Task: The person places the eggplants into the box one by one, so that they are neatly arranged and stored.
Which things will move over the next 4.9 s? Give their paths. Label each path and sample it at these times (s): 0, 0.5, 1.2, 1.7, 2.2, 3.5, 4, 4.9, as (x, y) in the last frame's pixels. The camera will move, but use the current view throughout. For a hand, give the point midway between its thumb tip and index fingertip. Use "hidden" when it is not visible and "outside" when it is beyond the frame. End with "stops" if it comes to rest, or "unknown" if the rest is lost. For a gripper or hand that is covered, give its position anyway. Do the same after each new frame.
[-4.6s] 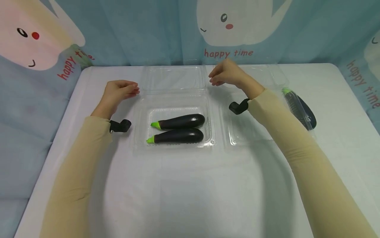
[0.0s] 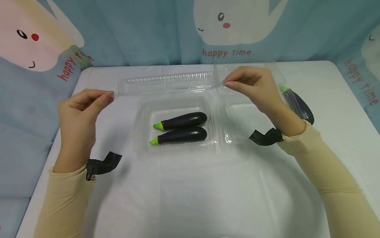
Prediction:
left hand: (104, 93) (104, 109) (118, 137) (125, 145) (126, 148) (133, 150) (132, 151) (191, 174)
right hand: (223, 83) (222, 101) (221, 129) (218, 143) (217, 146) (217, 146) (218, 144) (245, 127)

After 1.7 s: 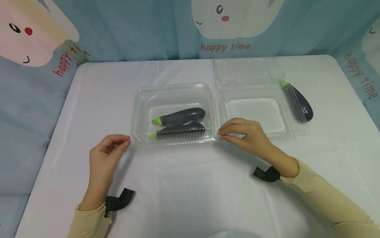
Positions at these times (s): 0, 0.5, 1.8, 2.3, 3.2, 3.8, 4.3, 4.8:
left hand: (124, 141) (125, 144) (132, 146) (132, 147) (191, 169) (230, 154) (226, 142) (228, 140)
right hand: (218, 138) (217, 140) (216, 140) (218, 139) (244, 121) (274, 107) (308, 94) (315, 94)

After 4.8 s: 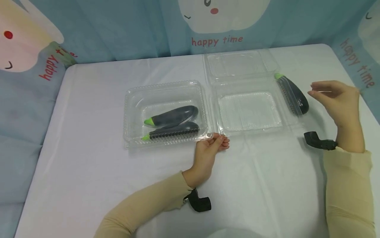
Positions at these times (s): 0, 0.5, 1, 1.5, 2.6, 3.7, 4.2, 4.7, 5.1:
dark purple eggplant with green stem: (293, 94) (293, 94) (295, 93) (304, 89) (312, 79) (285, 89) (271, 103) (263, 112) (262, 116)
right hand: (311, 86) (301, 94) (298, 96) (307, 93) (316, 86) (293, 95) (279, 106) (273, 114) (270, 118)

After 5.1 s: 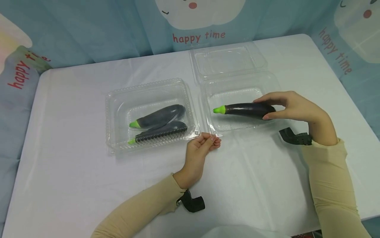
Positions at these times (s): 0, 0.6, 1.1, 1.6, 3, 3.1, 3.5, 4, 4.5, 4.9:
right hand: (257, 111) (254, 116) (253, 117) (253, 114) (276, 61) (275, 59) (266, 56) (261, 54) (257, 53) (261, 51)

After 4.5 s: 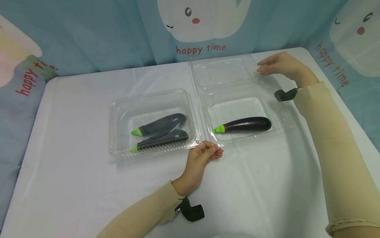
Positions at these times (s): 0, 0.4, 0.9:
right hand: (257, 65) (260, 63) (265, 62)

